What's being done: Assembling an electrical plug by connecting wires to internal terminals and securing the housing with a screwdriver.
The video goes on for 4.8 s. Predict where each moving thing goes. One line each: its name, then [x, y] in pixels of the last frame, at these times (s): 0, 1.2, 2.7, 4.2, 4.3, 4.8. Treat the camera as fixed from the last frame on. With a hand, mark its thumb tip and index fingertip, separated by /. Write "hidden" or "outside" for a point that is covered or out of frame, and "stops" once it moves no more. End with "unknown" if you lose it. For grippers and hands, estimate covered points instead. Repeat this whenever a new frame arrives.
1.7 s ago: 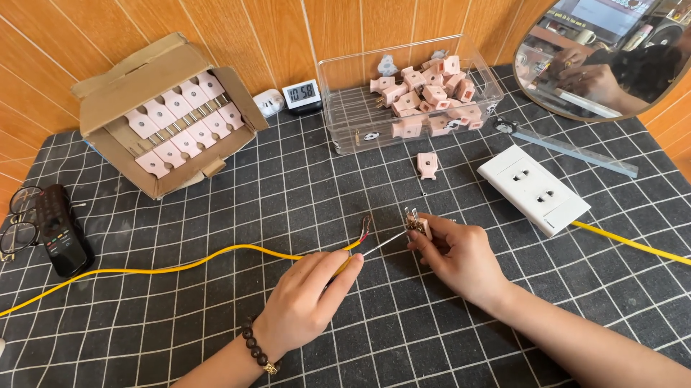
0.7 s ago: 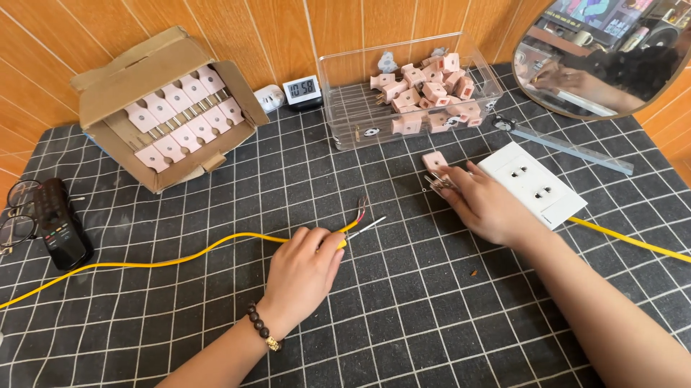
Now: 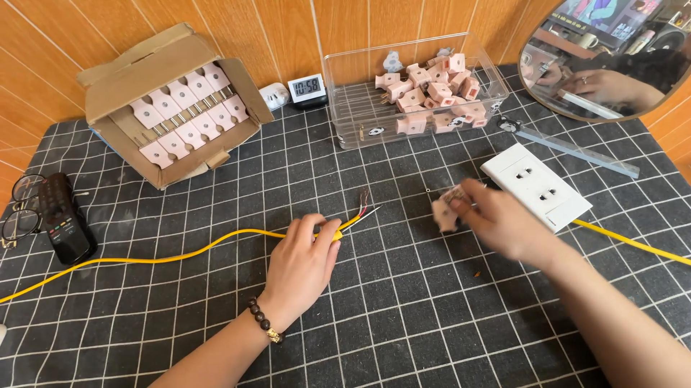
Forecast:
pink plug body with metal prongs: [458, 197] [406, 238] [385, 284] [389, 291] [389, 291] [389, 270]
pink plug cover: [444, 214] [375, 282] [379, 273] [381, 292] [381, 292] [383, 271]
left hand: [334, 241]/[337, 225] [379, 300]/[383, 267] [380, 278]/[375, 269] [381, 284]/[378, 280] [381, 282]/[379, 279] [367, 280]/[359, 260]
right hand: [454, 209]/[456, 214] [418, 228]/[392, 237] [383, 299]/[372, 276] [389, 284]/[381, 287] [388, 285]/[378, 288] [394, 287]/[386, 270]

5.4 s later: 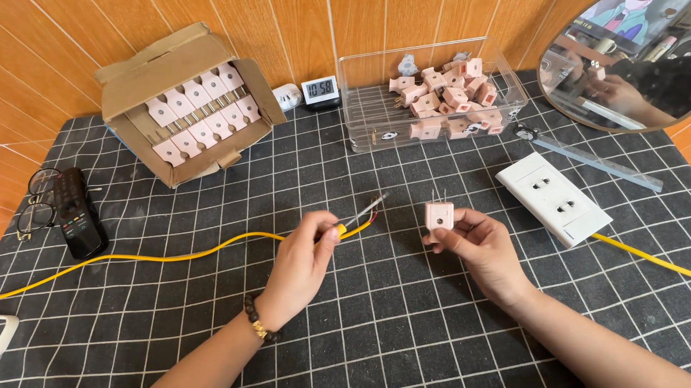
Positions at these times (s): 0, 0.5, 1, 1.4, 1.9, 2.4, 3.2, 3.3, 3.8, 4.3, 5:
pink plug body with metal prongs: [439, 219] [436, 222] [431, 227] [429, 227] [430, 227] [427, 230] [425, 230] [426, 230] [425, 230] [424, 227] [435, 218]
pink plug cover: [438, 221] [435, 224] [426, 229] [425, 230] [425, 229] [422, 232] [421, 232] [422, 232] [422, 232] [419, 229] [434, 220]
yellow-handled screwdriver: [339, 230] [360, 266] [362, 263] [363, 261] [367, 258] [361, 261] [363, 259] [366, 262] [364, 267] [365, 263] [361, 262]
left hand: [331, 231]/[334, 219] [363, 278]/[362, 256] [366, 273]/[366, 260] [361, 269]/[369, 266] [366, 270]/[368, 254] [362, 271]/[359, 249] [361, 268]/[357, 263] [369, 274]/[365, 269] [367, 277]/[366, 274] [369, 277]/[369, 266] [352, 267]/[365, 254]
right hand: [433, 233]/[431, 221] [433, 240]/[436, 231] [428, 246]/[437, 237] [426, 245]/[436, 239] [425, 246]/[435, 239] [423, 248]/[433, 240] [422, 249]/[431, 240] [424, 247]/[432, 241] [422, 249]/[432, 242] [424, 245]/[427, 237] [432, 238]/[431, 225]

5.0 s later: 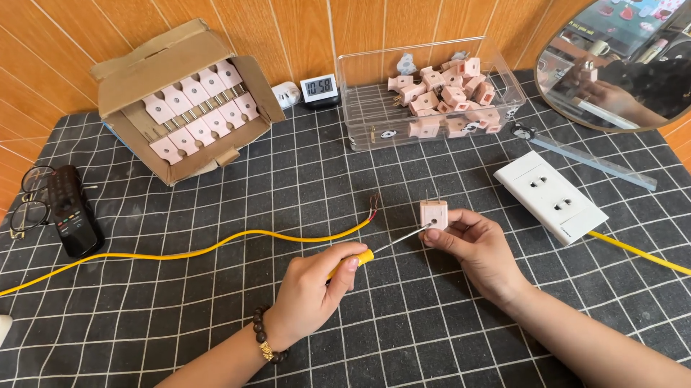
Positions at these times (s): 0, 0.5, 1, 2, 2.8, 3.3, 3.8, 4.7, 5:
pink plug body with metal prongs: [434, 216] [441, 220] [446, 222] [447, 214] [447, 219] [435, 222] [431, 230] [425, 233] [422, 222]
pink plug cover: [433, 218] [438, 222] [442, 224] [445, 216] [443, 222] [431, 224] [428, 233] [422, 235] [419, 224]
yellow-handled screwdriver: [362, 259] [368, 262] [367, 266] [366, 260] [376, 270] [374, 270] [370, 270] [371, 267] [359, 256]
left hand: [352, 264]/[365, 251] [353, 261]/[373, 257] [370, 277]/[382, 254] [369, 272]/[384, 251] [367, 273]/[396, 272] [378, 283]/[378, 261] [372, 274]/[386, 287] [375, 277]/[371, 258] [359, 261]/[363, 242]
right hand: [431, 235]/[430, 222] [437, 238]/[448, 227] [438, 238]/[455, 231] [441, 233]/[439, 221] [441, 238]/[449, 220] [433, 239]/[437, 227] [432, 252]/[436, 231] [424, 251]/[425, 241] [434, 236]/[424, 225]

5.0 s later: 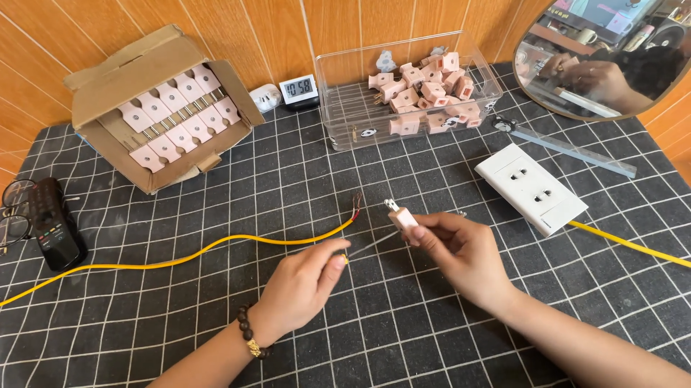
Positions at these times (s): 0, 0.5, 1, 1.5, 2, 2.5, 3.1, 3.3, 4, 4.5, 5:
yellow-handled screwdriver: [342, 258] [329, 252] stops
left hand: [341, 264]/[346, 243] [315, 237]/[341, 245] [320, 248]/[340, 244] [329, 259]/[337, 245] [331, 257]/[340, 256] [320, 256]/[331, 236] [337, 263]/[343, 251] [324, 259]/[332, 236] [335, 263]/[340, 245] [329, 257]/[336, 246] [329, 257]/[337, 246]

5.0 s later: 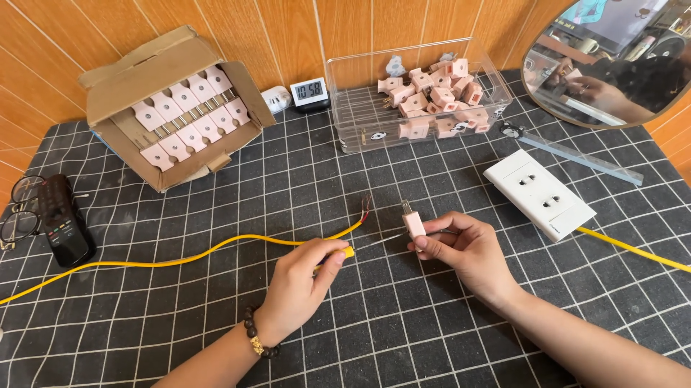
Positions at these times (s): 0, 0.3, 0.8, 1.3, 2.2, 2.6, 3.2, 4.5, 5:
pink plug body with metal prongs: [413, 224] [415, 225] [415, 225] [416, 224] [416, 225] [415, 224] [419, 217] [196, 153] hidden
pink plug cover: [410, 225] [411, 226] [411, 226] [413, 225] [413, 226] [412, 225] [415, 220] [196, 153] hidden
left hand: [340, 258]/[347, 247] [340, 256]/[349, 244] [345, 259]/[349, 249] [342, 257]/[348, 244] [347, 259]/[352, 252] [348, 260]/[354, 255] [353, 265]/[354, 254] [219, 156]/[209, 150] [126, 160]/[132, 140]
right hand: [421, 244]/[422, 232] [421, 246]/[423, 233] [420, 245]/[421, 233] [421, 244]/[423, 231] [421, 245]/[423, 232] [422, 244]/[422, 231] [428, 237]/[432, 214] [398, 299]/[392, 279] [396, 307]/[389, 296]

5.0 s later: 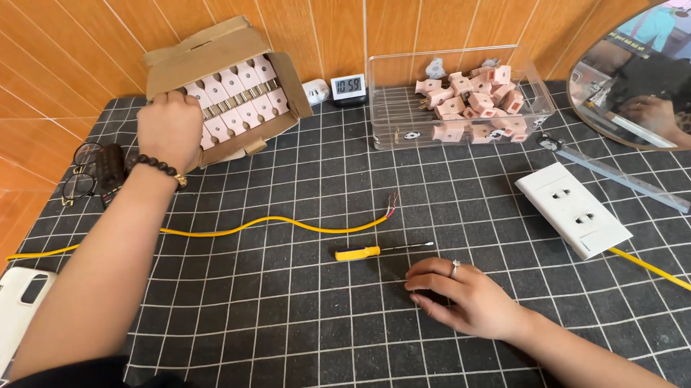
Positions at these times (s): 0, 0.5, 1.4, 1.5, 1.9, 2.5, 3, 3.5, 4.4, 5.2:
pink plug body with metal prongs: hidden hidden [180, 99] [203, 103] stops
pink plug cover: hidden hidden [180, 99] [203, 103] stops
pink two-prong plug: [439, 97] [439, 97] [439, 97] [439, 97] [439, 97] [439, 97] [439, 97] [444, 94] [452, 114] [459, 242]
cardboard box of pink plugs: [229, 97] [229, 97] [229, 97] [229, 97] [228, 97] [246, 95] stops
left hand: [177, 136]/[185, 118] [178, 125]/[181, 125] [207, 120]/[203, 120] [219, 116]/[221, 115] [212, 80]/[222, 50] [231, 78]/[239, 55] [244, 87]/[246, 42] [424, 102]/[434, 117] [437, 141]/[434, 139] [375, 239]/[372, 219]
right hand: [415, 300]/[409, 289] [415, 302]/[410, 294] [414, 305]/[409, 299] [413, 307]/[409, 299] [413, 306]/[409, 298] [412, 303]/[408, 297] [412, 304]/[408, 297] [413, 306]/[410, 300] [452, 242]/[431, 222] [458, 229]/[450, 214]

